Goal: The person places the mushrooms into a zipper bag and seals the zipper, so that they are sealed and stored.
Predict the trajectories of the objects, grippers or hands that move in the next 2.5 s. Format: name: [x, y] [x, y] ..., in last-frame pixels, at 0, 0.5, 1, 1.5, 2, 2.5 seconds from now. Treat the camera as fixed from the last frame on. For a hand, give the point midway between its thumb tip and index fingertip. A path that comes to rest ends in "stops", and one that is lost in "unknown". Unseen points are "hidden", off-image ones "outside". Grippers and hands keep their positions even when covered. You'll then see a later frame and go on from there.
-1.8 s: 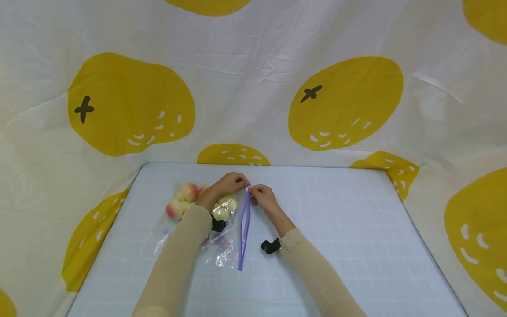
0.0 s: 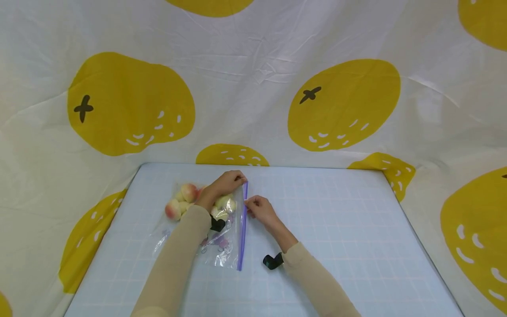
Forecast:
right hand: [244, 204] [243, 211] [242, 218] [242, 228] [242, 238] [244, 247]

